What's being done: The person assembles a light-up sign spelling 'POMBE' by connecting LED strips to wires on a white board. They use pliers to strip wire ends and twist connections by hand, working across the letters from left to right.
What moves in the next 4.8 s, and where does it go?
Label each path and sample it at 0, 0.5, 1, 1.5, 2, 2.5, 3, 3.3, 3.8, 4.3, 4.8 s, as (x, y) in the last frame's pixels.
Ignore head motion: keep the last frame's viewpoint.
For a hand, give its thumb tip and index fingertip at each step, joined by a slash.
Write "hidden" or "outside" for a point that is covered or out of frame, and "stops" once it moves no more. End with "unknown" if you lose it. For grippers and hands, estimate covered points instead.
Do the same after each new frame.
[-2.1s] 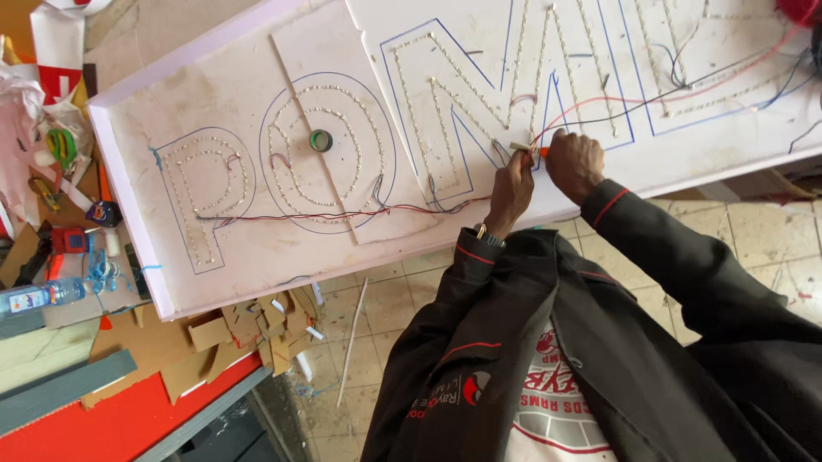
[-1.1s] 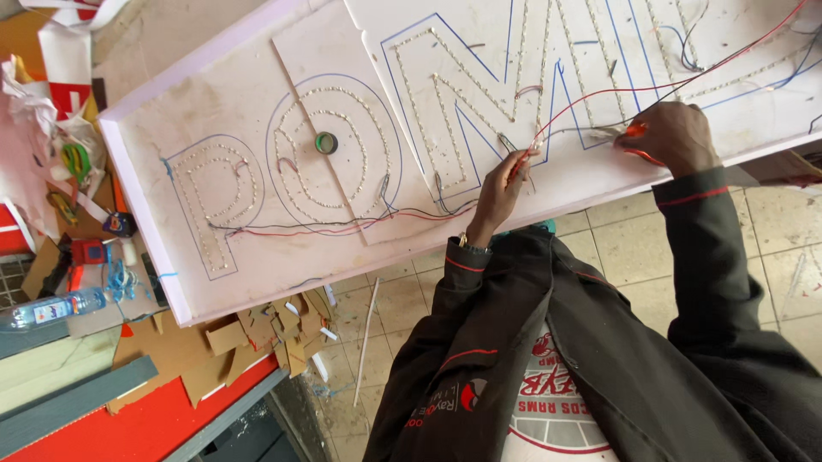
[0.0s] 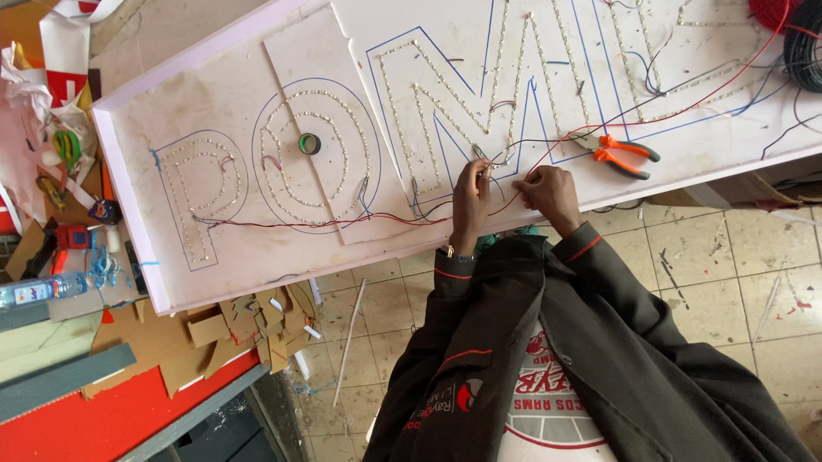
long red wire: (516, 193) (521, 150) (508, 170) (503, 174) (509, 178) (512, 170) stops
long black wire: (489, 164) (504, 155) (502, 171) (502, 172) (506, 174) (508, 166) stops
left hand: (487, 171)/(490, 159) (490, 159)/(494, 156) (497, 177)/(503, 171) (497, 182)/(502, 175) (508, 182)/(504, 182) (506, 169)/(510, 167) (499, 160)/(504, 161) (504, 166)/(509, 169) (510, 172)/(504, 161) (501, 166)/(507, 167) (505, 166)/(511, 170)
right hand: (514, 183)/(523, 187) (508, 165)/(510, 151) (507, 179)/(509, 176) (510, 174)/(511, 172) (512, 176)/(512, 175) (516, 165)/(519, 164) (508, 175)/(511, 164) (512, 175)/(517, 172) (513, 160)/(520, 159) (509, 169)/(513, 166) (512, 169)/(515, 166)

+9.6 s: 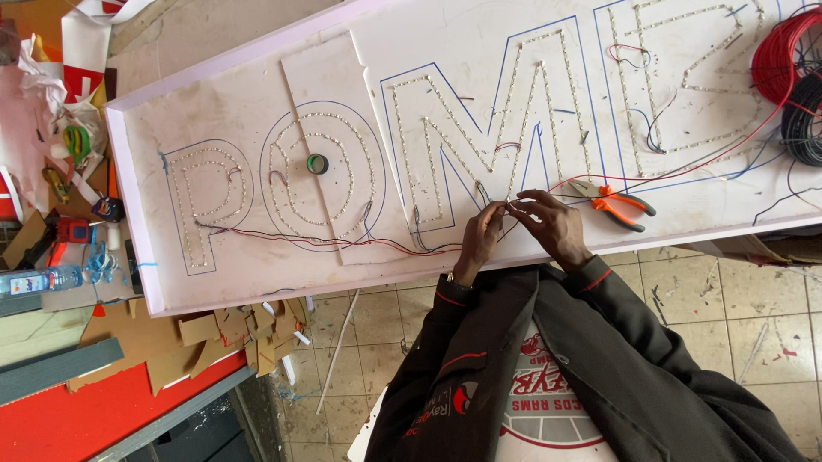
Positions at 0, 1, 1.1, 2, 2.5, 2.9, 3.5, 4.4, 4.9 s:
left hand: (499, 210)/(511, 208) (504, 215)/(512, 214) (505, 215)/(512, 213) (504, 211)/(510, 213) (504, 208)/(504, 205) (506, 211)/(501, 206) (484, 214)/(482, 210) (501, 221)/(507, 220) (493, 226)/(506, 212)
right hand: (512, 211)/(514, 208) (517, 205)/(517, 206) (520, 204)/(520, 205) (516, 206)/(516, 207) (514, 210)/(520, 207) (516, 209)/(520, 210) (527, 217)/(525, 215) (513, 218)/(514, 218) (515, 209)/(514, 213)

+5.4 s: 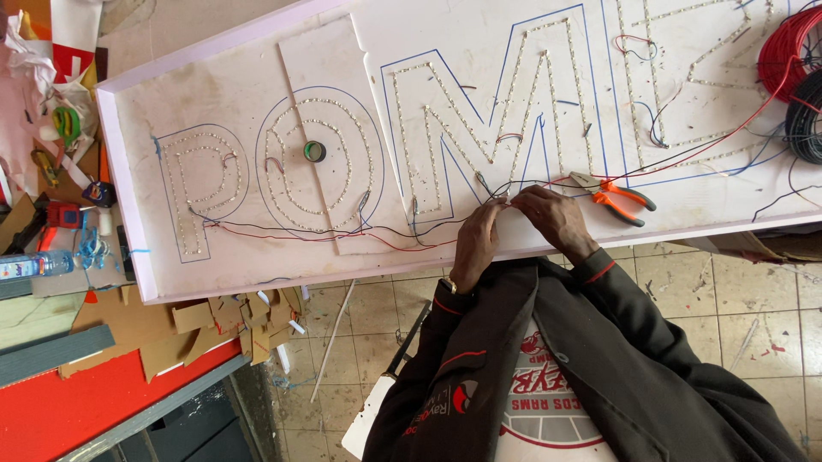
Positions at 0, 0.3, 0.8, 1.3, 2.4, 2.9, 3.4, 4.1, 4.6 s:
left hand: (493, 219)/(509, 207) (510, 210)/(509, 208) (509, 208)/(507, 211) (509, 204)/(508, 203) stops
right hand: (516, 203)/(515, 206) (516, 200)/(515, 198) (515, 197)/(517, 194) (516, 192)/(513, 182) (509, 192)/(514, 193) (519, 193)/(523, 190) (507, 205)/(511, 206) (511, 191)/(515, 193) (513, 203)/(515, 199)

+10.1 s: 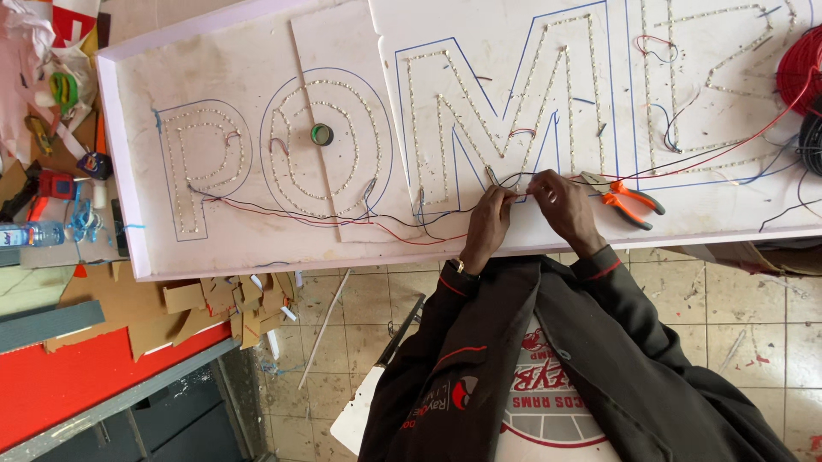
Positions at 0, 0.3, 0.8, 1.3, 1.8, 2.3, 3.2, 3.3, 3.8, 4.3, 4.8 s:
long red wire: (521, 195) (520, 195) (512, 195) (520, 196) (519, 197) (514, 207) (504, 213) (504, 212) (544, 189) (576, 176) (638, 161)
long black wire: (518, 175) (518, 175) (518, 175) (518, 175) (520, 191) (518, 203) (511, 205) (510, 205) (543, 193) (574, 193) (628, 192)
left hand: (515, 199)/(517, 198) (516, 199)/(518, 198) (513, 200)/(513, 194) (518, 208)/(523, 199) (511, 209)/(508, 198) (505, 218)/(508, 213) (494, 234)/(493, 226) (495, 227)/(495, 226) (540, 218)/(544, 193) (602, 193)/(571, 178) (725, 168)/(724, 156)
right hand: (528, 187)/(529, 184) (526, 197)/(521, 196) (523, 198)/(516, 199) (523, 208)/(522, 197) (532, 197)/(533, 189) (528, 206)/(529, 203) (514, 207)/(516, 201) (516, 206)/(517, 203) (617, 203)/(617, 202) (615, 220)/(635, 194) (656, 215)/(660, 191)

